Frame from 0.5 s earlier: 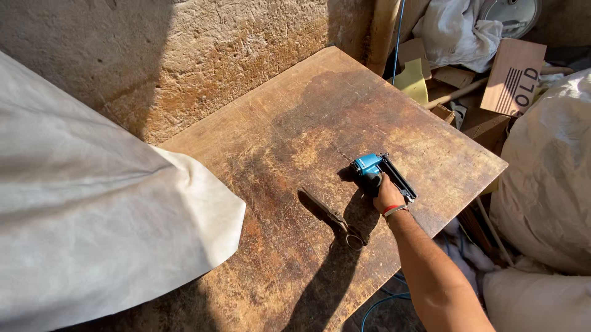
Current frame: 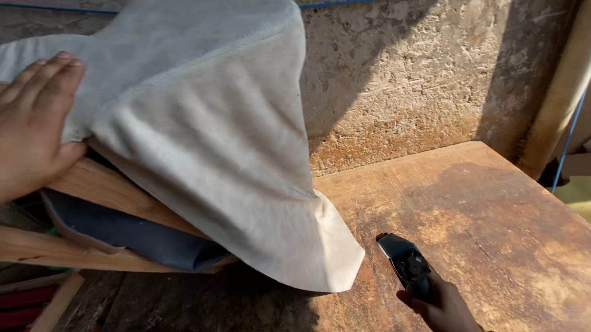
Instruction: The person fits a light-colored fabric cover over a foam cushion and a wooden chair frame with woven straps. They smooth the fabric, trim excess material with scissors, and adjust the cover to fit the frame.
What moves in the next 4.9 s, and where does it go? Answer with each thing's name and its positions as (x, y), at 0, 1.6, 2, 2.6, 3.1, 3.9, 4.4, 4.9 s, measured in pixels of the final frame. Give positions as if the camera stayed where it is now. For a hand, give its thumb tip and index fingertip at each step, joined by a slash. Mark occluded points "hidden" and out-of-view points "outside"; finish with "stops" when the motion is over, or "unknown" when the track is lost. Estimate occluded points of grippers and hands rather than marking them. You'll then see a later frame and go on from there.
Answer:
blue and black staple gun: (406, 263) hidden hidden hidden outside outside hidden hidden
wooden armrest frame with green foam: (129, 217) (129, 217) (129, 217) (129, 217) (176, 186) (77, 237) outside hidden
light grey fabric cover: (208, 120) (208, 120) (175, 57) (159, 104) (167, 23) (30, 129) outside hidden
left hand: (98, 139)/(84, 54) (135, 114)/(118, 45) (101, 99)/(111, 46) (12, 72)/(32, 56) outside/(26, 47) outside unknown
right hand: (401, 293)/(411, 277) (258, 315)/(265, 299) unknown

